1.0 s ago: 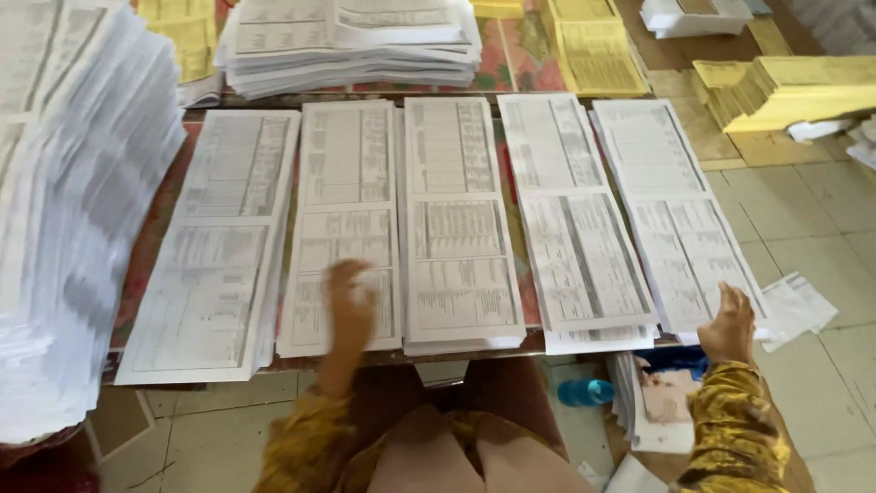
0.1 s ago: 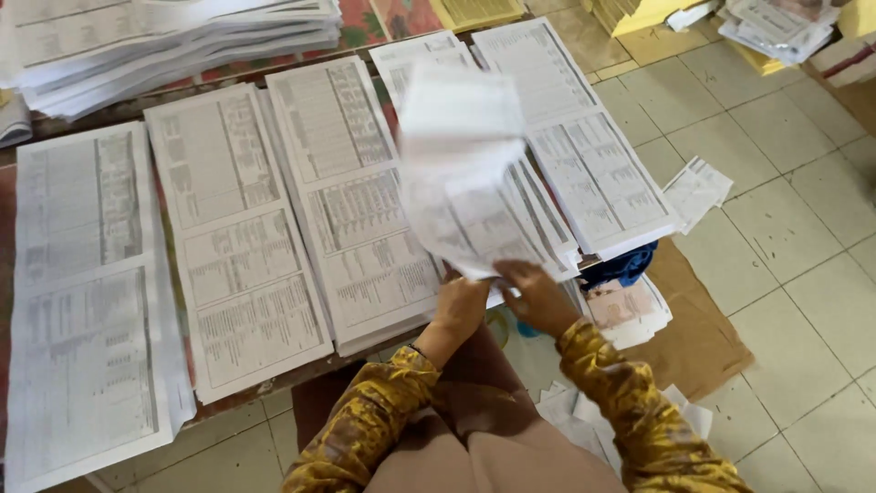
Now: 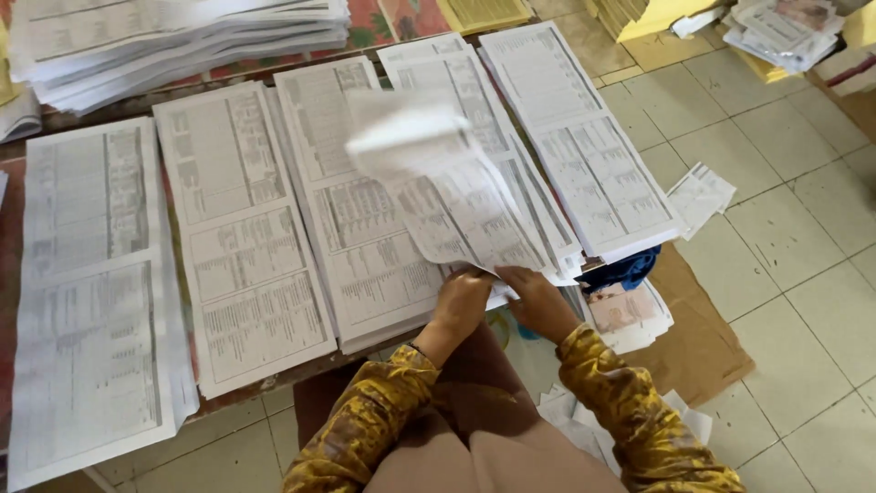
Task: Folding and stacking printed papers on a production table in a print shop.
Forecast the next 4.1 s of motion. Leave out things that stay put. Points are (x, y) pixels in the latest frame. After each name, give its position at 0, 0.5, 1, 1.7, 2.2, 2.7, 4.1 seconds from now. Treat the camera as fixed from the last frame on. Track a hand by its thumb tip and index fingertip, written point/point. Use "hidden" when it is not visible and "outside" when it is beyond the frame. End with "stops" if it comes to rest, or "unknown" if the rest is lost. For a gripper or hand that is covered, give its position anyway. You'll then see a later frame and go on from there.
bunch of printed white sheets: (441, 185) (405, 131) (313, 173) (243, 233) (240, 238) (332, 172) (182, 288)
left hand: (489, 286)/(495, 280) (368, 347)/(361, 310) (330, 329)/(300, 295) (254, 374)/(254, 362) (205, 394)/(168, 365) (70, 434)/(82, 422) (206, 411)/(210, 387)
right hand: (507, 292)/(497, 270) (459, 214)/(439, 209) (418, 255)/(400, 248) (261, 376)/(259, 355) (289, 320)/(280, 309) (360, 158)/(342, 146) (249, 433)/(192, 380)

